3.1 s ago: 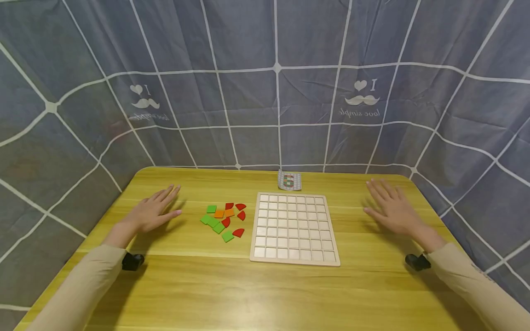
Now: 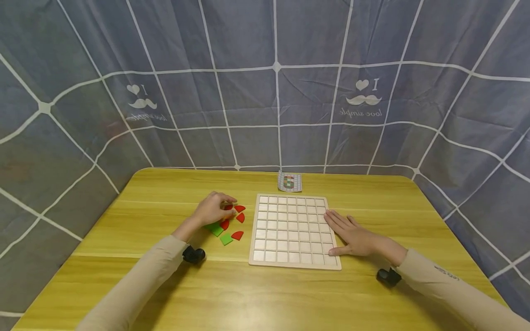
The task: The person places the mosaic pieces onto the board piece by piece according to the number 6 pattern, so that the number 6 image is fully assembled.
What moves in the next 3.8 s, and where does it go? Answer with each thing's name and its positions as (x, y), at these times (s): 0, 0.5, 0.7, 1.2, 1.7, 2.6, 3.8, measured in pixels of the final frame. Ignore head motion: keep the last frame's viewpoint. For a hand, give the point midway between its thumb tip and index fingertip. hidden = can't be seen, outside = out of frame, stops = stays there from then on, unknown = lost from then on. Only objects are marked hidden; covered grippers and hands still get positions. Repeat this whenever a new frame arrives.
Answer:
red quarter-circle mosaic piece: (240, 208) (240, 208) (240, 208) (240, 208) (243, 208) (241, 208) (259, 204)
left hand: (233, 208) (236, 209) (237, 209) (239, 210) (241, 210) (239, 210) (259, 206)

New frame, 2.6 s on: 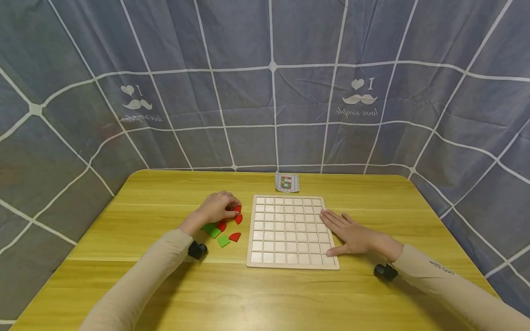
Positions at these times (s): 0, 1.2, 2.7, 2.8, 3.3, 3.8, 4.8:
red quarter-circle mosaic piece: (238, 209) (256, 205) (279, 205) stops
left hand: (236, 211) (256, 207) (279, 208) (280, 208) (281, 209) (280, 209) (254, 202)

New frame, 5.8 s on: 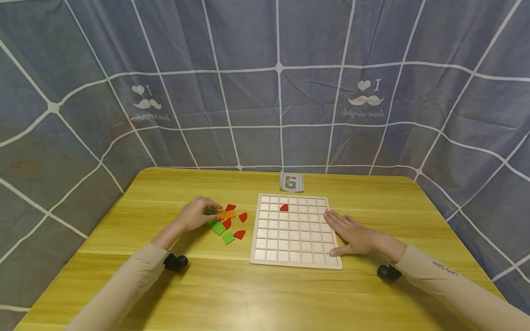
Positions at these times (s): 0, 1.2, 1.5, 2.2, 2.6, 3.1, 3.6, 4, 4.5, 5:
orange square mosaic piece: (221, 215) (221, 214) (221, 214) (222, 211) (229, 209) (242, 209) (259, 210) (272, 209) (282, 208) (290, 207)
left hand: (218, 214) (219, 216) (219, 216) (220, 214) (226, 212) (240, 212) (258, 213) (271, 213) (281, 210) (289, 209)

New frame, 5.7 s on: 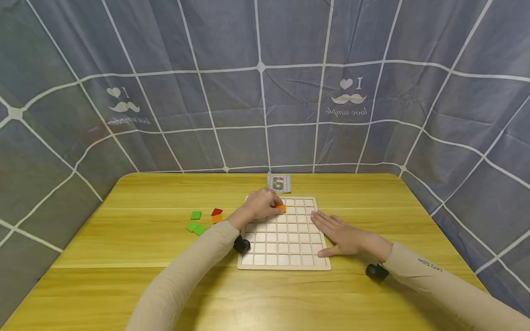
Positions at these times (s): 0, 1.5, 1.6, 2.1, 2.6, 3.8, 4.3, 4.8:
left hand: (281, 210) (269, 206) (264, 205) (244, 208) (229, 219) stops

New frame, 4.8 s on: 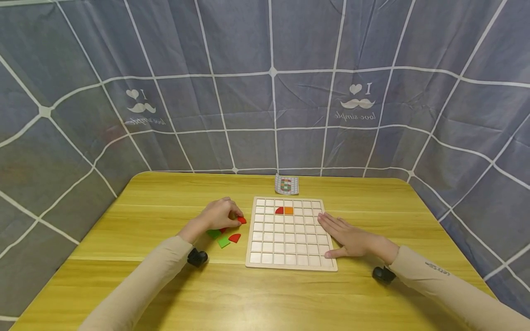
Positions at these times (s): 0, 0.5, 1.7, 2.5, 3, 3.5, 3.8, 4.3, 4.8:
red quarter-circle mosaic piece: (242, 220) (248, 215) (278, 213) (296, 210) stops
left hand: (238, 222) (245, 217) (274, 214) (294, 211) stops

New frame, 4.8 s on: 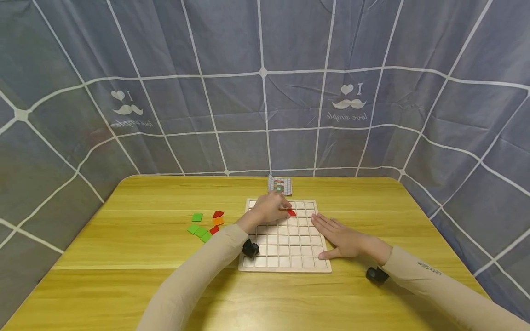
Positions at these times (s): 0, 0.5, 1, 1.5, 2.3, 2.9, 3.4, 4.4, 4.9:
green square mosaic piece: (197, 217) (197, 217) (197, 217) (197, 216) (197, 216) (196, 216) (197, 216) (199, 213) (210, 212)
left hand: (288, 212) (273, 206) (244, 202) (217, 204) (195, 213) (195, 216) (195, 216) (197, 215) (208, 214)

